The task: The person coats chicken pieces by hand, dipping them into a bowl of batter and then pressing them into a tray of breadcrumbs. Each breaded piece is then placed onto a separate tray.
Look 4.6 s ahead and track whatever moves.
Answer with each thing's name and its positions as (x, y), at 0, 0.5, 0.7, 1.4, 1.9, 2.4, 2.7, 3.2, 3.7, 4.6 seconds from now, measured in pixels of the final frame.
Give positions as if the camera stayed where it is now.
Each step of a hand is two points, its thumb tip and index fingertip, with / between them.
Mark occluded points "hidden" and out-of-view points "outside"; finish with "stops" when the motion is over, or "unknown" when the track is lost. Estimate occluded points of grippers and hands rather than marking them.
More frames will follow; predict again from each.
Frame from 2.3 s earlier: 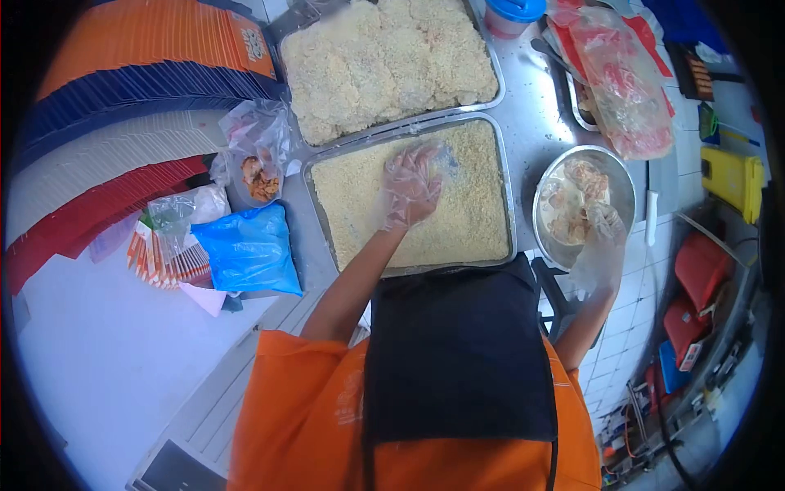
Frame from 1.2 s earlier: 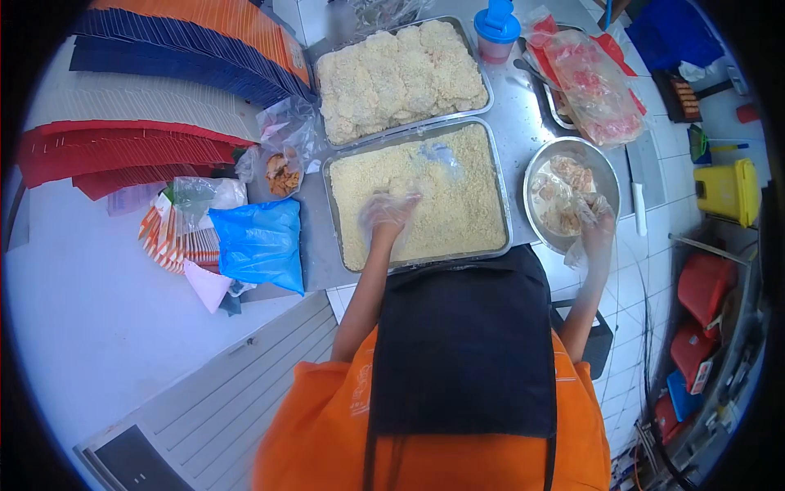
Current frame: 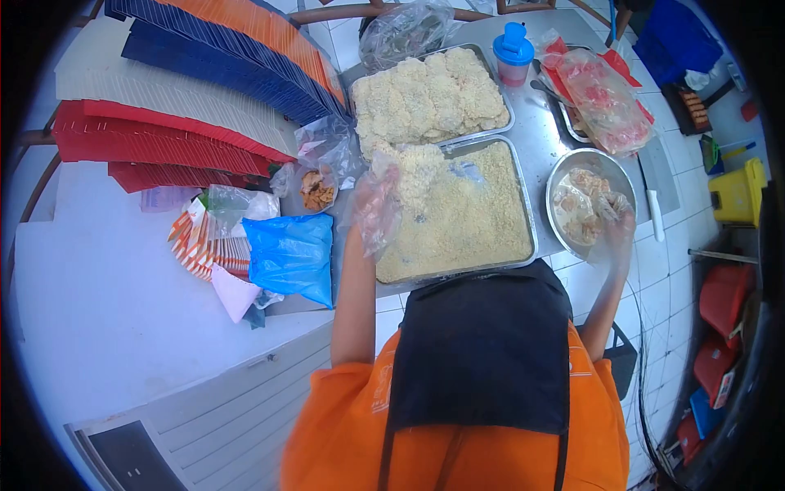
broad chicken piece: (417, 172) (417, 173) (400, 181) (451, 208) (451, 208) hidden hidden hidden hidden (452, 207)
left hand: (393, 172)/(392, 160) (391, 161)/(401, 158) (406, 174)/(397, 176) (437, 224)/(402, 187) (444, 228)/(432, 208) (460, 187)/(448, 176) (499, 192)/(491, 155) (495, 191)/(494, 157) (485, 180)/(486, 161) (453, 211)/(438, 189)
right hand: (602, 200)/(602, 194) (598, 201)/(598, 195) (598, 201)/(599, 196) (596, 204)/(597, 197) (595, 201)/(596, 194) (600, 202)/(603, 197) (605, 208)/(612, 204) (587, 223)/(595, 211) (599, 219)/(608, 210) (595, 213)/(601, 187)

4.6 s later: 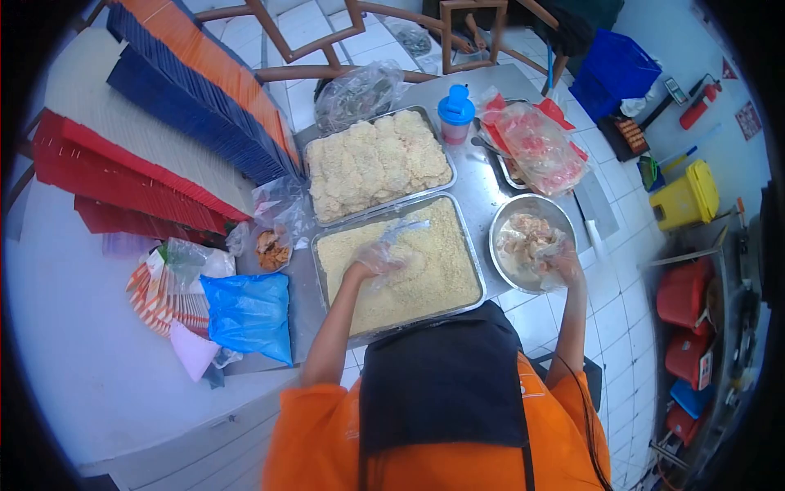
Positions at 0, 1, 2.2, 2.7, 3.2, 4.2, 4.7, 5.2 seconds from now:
broad chicken piece: (402, 261) (326, 173) hidden hidden hidden hidden hidden hidden
long chicken piece: (532, 231) (538, 236) hidden hidden hidden (548, 228) (421, 263) (425, 260)
left hand: (404, 265)/(388, 246) (327, 182)/(312, 169) unknown
right hand: (536, 250)/(540, 227) (544, 244)/(554, 238) unknown

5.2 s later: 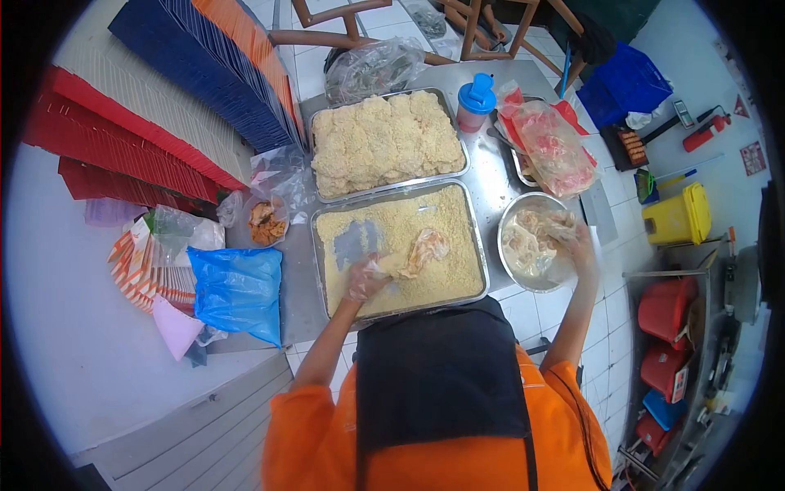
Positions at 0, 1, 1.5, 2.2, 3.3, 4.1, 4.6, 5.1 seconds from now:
long chicken piece: (424, 250) (424, 250) hidden hidden hidden hidden (427, 249) (399, 255)
oval chicken piece: (535, 225) (547, 234) (535, 226) (530, 227) (553, 229) (543, 236) (546, 245) (547, 242)
left hand: (397, 277)/(388, 252) (402, 252)/(390, 231) (460, 234)/(439, 202) (466, 238)/(457, 208) (462, 224)/(455, 203) (426, 225)/(416, 203) (443, 246)/(430, 238) (409, 271)/(400, 241)
right hand: (555, 227)/(553, 215) (545, 234)/(550, 220) (534, 226)/(538, 207) (527, 227)/(530, 210) (547, 224)/(546, 216) (535, 237)/(539, 224) (537, 247)/(541, 231) (536, 244)/(541, 227)

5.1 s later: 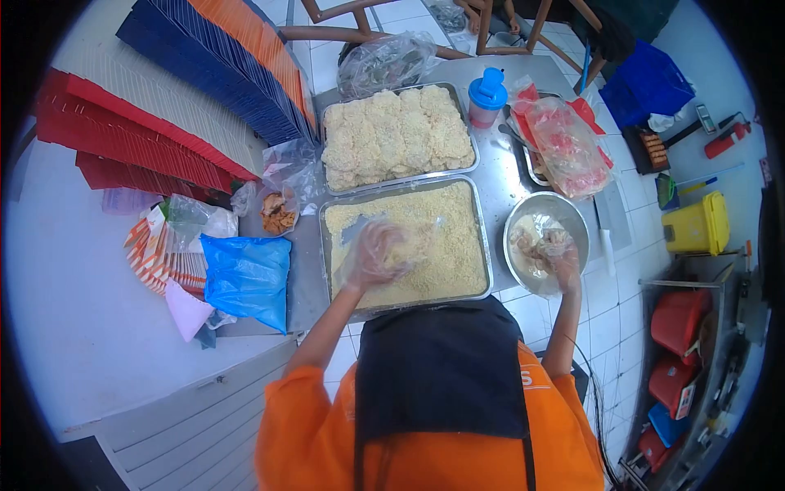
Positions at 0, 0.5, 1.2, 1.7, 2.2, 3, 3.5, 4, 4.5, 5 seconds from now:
long chicken piece: (402, 249) (408, 250) hidden hidden (409, 240) (379, 241) hidden hidden hidden (391, 230)
left hand: (410, 266)/(402, 236) (386, 270)/(376, 246) (421, 217)/(401, 198) (425, 221)/(401, 198) (420, 243)/(412, 229) (451, 269)/(446, 244) (404, 236)/(405, 223) (427, 216)/(428, 199) (407, 224)/(393, 207) (379, 234)/(380, 220)

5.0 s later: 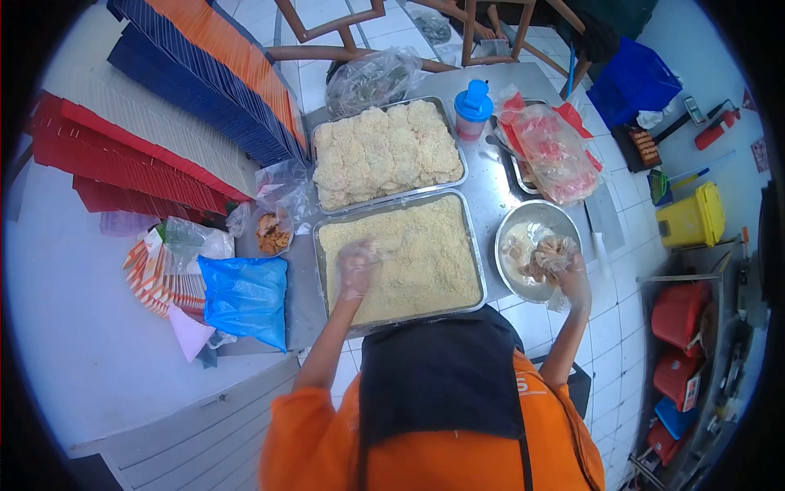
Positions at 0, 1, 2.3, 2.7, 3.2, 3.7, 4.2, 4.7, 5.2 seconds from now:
long chicken piece: (384, 247) (370, 162) (428, 113) stops
oval chicken piece: (549, 255) (548, 248) (552, 234) (532, 236) (415, 256) (415, 256) (415, 256) (415, 256) hidden
left hand: (373, 250)/(373, 237) (355, 167)/(371, 144) (451, 114)/(440, 91) (404, 132)/(402, 109) (397, 277)/(374, 242) (406, 272)/(398, 248) (410, 280)/(396, 229) (412, 248)/(402, 229) (458, 236)/(453, 202)
right hand: (544, 255)/(550, 240) (538, 253)/(544, 237) (546, 243)/(552, 231) (530, 244)/(540, 230) (431, 238)/(431, 227) (544, 239)/(545, 232) (551, 251)/(552, 244) stops

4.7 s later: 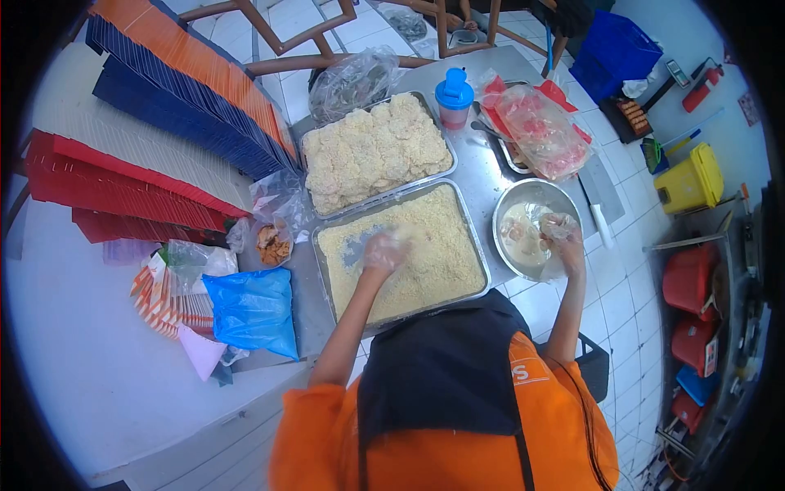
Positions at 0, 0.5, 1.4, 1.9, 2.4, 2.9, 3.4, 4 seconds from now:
small chicken piece: (515, 231) (515, 231) (521, 232) (550, 224) (546, 226) (527, 241) (541, 235) (552, 233)
left hand: (410, 242)/(398, 224) (454, 224)/(445, 191) (448, 229)/(430, 199) (434, 227)/(426, 200) (427, 223)/(416, 203) (425, 222)/(415, 205) (423, 222)/(413, 207) (421, 224)/(407, 207)
right hand: (547, 224)/(548, 217) (544, 229)/(546, 221) (518, 230)/(523, 217) (547, 224)/(547, 208) (543, 232)/(547, 221) (527, 246)/(525, 241) (539, 239)/(534, 221) (558, 230)/(552, 222)

